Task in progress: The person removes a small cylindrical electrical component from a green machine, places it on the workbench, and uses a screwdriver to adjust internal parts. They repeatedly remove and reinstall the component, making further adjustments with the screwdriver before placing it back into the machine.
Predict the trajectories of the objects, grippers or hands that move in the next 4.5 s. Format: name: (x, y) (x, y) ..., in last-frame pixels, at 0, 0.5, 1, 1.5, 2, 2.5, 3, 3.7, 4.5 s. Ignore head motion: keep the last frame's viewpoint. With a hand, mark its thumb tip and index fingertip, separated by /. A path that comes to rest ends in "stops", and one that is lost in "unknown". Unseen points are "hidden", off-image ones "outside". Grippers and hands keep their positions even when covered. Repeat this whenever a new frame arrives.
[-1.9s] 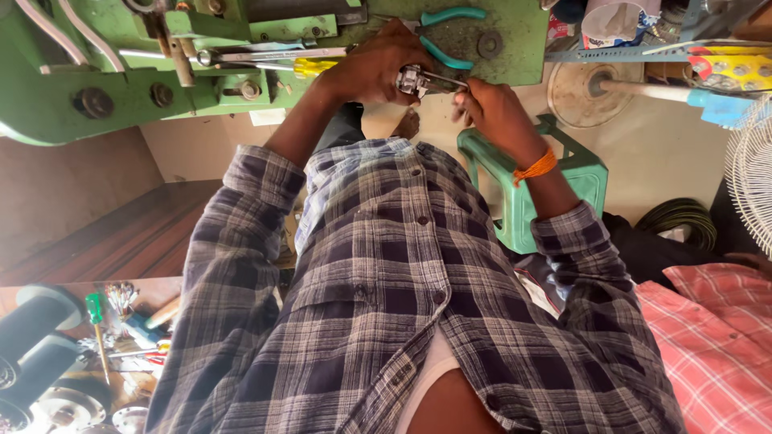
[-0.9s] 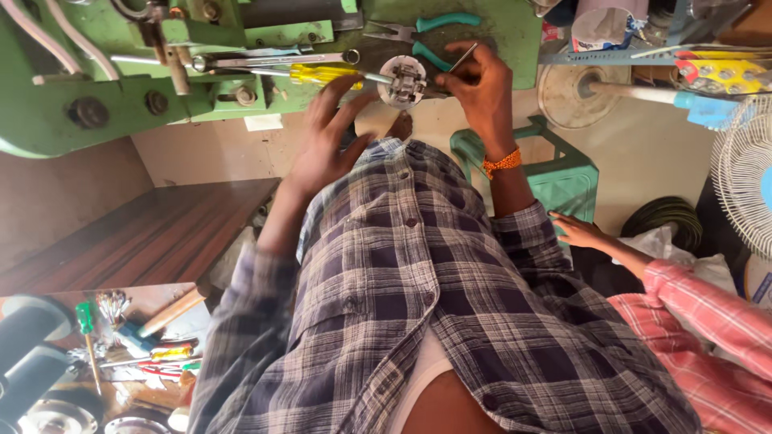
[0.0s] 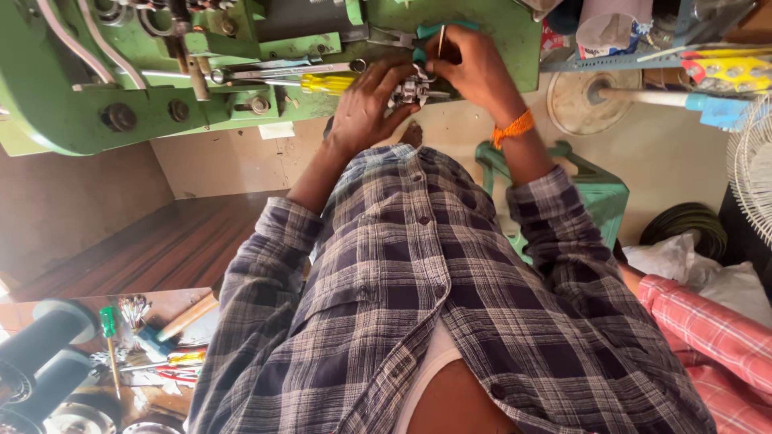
round metal component with shaft: (411, 90) (411, 87) (417, 76) (404, 72) (407, 74) (410, 76) (414, 81) (421, 82) (423, 93)
small silver hex key: (440, 43) (437, 32) (430, 82) (422, 135) (449, 113) (439, 108) (445, 109) (461, 109) (451, 105)
left hand: (419, 109)/(414, 69) (423, 104)/(411, 62) (425, 88)/(417, 44) (406, 130)/(406, 119) (403, 91)/(398, 70) (405, 95)/(408, 56) (418, 104)/(422, 58) (430, 102)/(429, 60) (438, 110)/(423, 78)
right hand: (427, 62)/(434, 47) (428, 34)/(427, 21) (452, 52)/(452, 44) (448, 122)/(439, 108) (447, 111)/(435, 110) (440, 100)/(429, 111) (447, 101)/(437, 116) (456, 91)/(448, 107) (447, 116)/(450, 110)

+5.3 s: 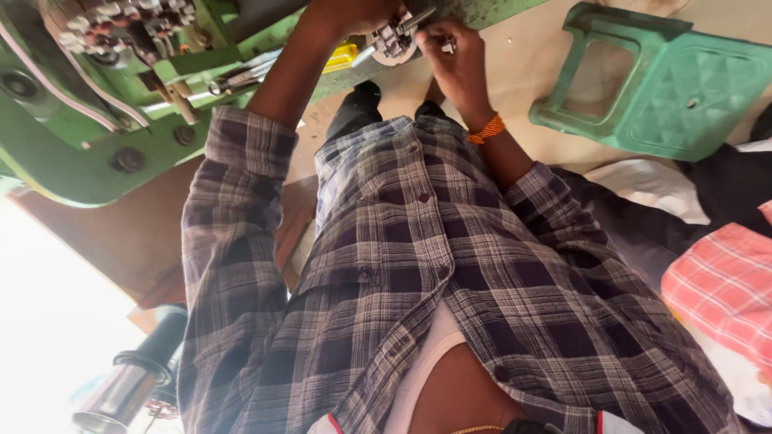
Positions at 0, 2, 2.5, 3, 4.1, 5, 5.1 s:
small silver hex key: (445, 43) hidden hidden hidden (514, 35) (416, 30) (414, 29)

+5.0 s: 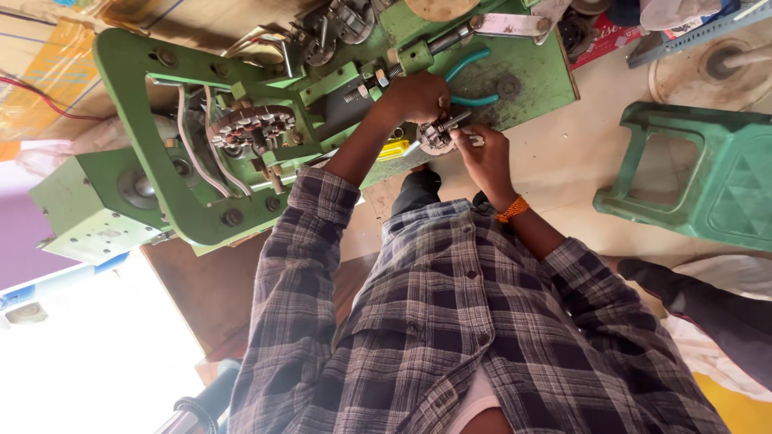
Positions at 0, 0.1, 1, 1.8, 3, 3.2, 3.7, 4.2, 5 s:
small silver hex key: (470, 137) (469, 136) (487, 194) (468, 134) (484, 103) (463, 111) (469, 115) (467, 123) (469, 134)
left hand: (439, 118)/(443, 113) (440, 118)/(443, 112) (466, 125)/(458, 107) (441, 129)/(437, 117) (462, 134)/(443, 124) (448, 144)/(434, 115) (454, 150)/(438, 117) (456, 156)/(440, 128) (452, 155)/(438, 128)
right hand: (454, 132)/(456, 137) (452, 132)/(456, 133) (497, 182)/(494, 164) (474, 136)/(473, 123) (485, 131)/(482, 118) (465, 133)/(459, 115) (470, 131)/(464, 119) (469, 139)/(464, 129) (478, 130)/(471, 117)

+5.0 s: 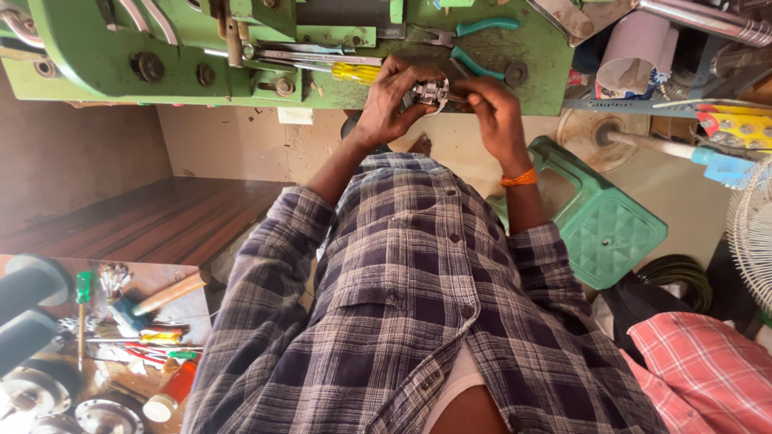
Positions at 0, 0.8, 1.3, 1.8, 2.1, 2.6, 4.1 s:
round metal component with shaft: (431, 93) (424, 102) (423, 106) (425, 103) (421, 102) (399, 108) (408, 106)
small silver hex key: (458, 96) (464, 110) (468, 119) (472, 126) (452, 115) hidden hidden
left hand: (435, 110)/(437, 75) (424, 121)/(431, 91) (423, 124)/(430, 95) (428, 122)/(433, 91) (420, 121)/(428, 92) (393, 126)/(402, 98) (412, 127)/(417, 96)
right hand: (469, 96)/(467, 80) (473, 119)/(478, 107) (467, 124)/(471, 106) (467, 130)/(468, 126) (464, 116)/(462, 108) (500, 155)/(490, 151) (426, 108)/(426, 103)

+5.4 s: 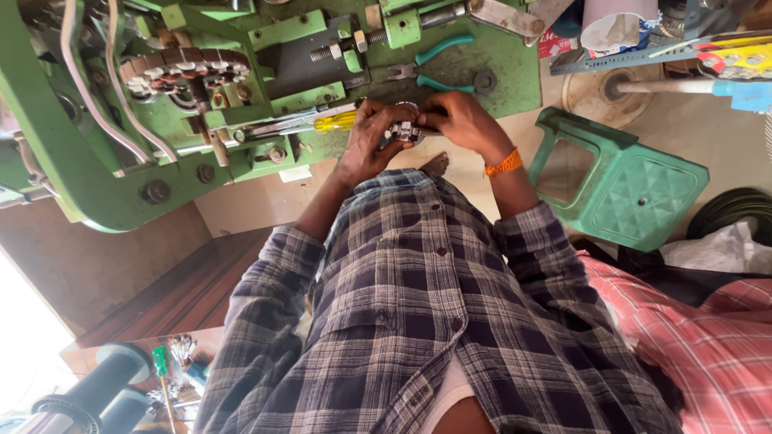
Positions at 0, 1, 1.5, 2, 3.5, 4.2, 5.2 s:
round metal component with shaft: (405, 128) (386, 131) (379, 126) (379, 127) (378, 129) (381, 129) (375, 128)
longer dark hex key: hidden (491, 86) (491, 86) (491, 86) (422, 126) (426, 133) (404, 141)
left hand: (414, 145)/(409, 117) (385, 145)/(378, 120) (384, 142)/(378, 113) (383, 142)/(379, 114) (386, 147)/(379, 117) (390, 148)/(383, 116) (385, 145)/(375, 114)
right hand: (422, 119)/(421, 116) (488, 193)/(479, 193) (507, 148)/(504, 147) (516, 84)/(504, 75) (431, 131)/(435, 123) (442, 137)/(438, 132) (421, 146)/(419, 137)

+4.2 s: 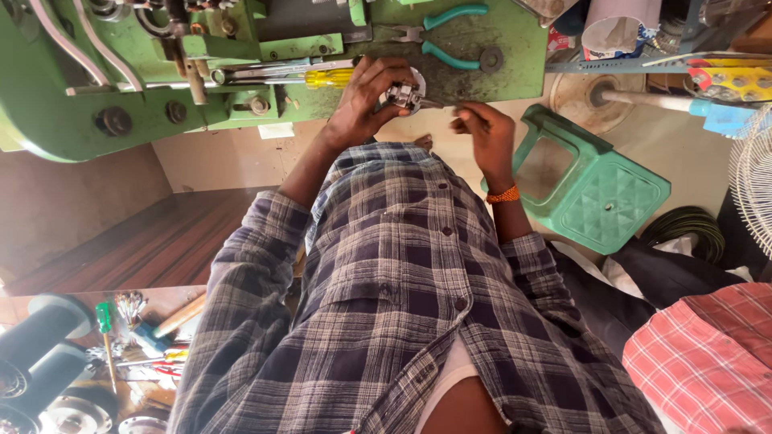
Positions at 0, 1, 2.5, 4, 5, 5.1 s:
longer dark hex key: (444, 105) (421, 110) (426, 107) (459, 131) (439, 127) (443, 118)
left hand: (411, 115)/(409, 79) (404, 111)/(399, 77) (403, 110)/(400, 78) (407, 109)/(413, 74) (421, 105)/(422, 68) (422, 102)/(423, 64)
right hand: (462, 111)/(457, 105) (439, 117)/(437, 108) (443, 111)/(440, 99) (467, 111)/(466, 109) (437, 111)/(438, 96) (432, 141)/(447, 97)

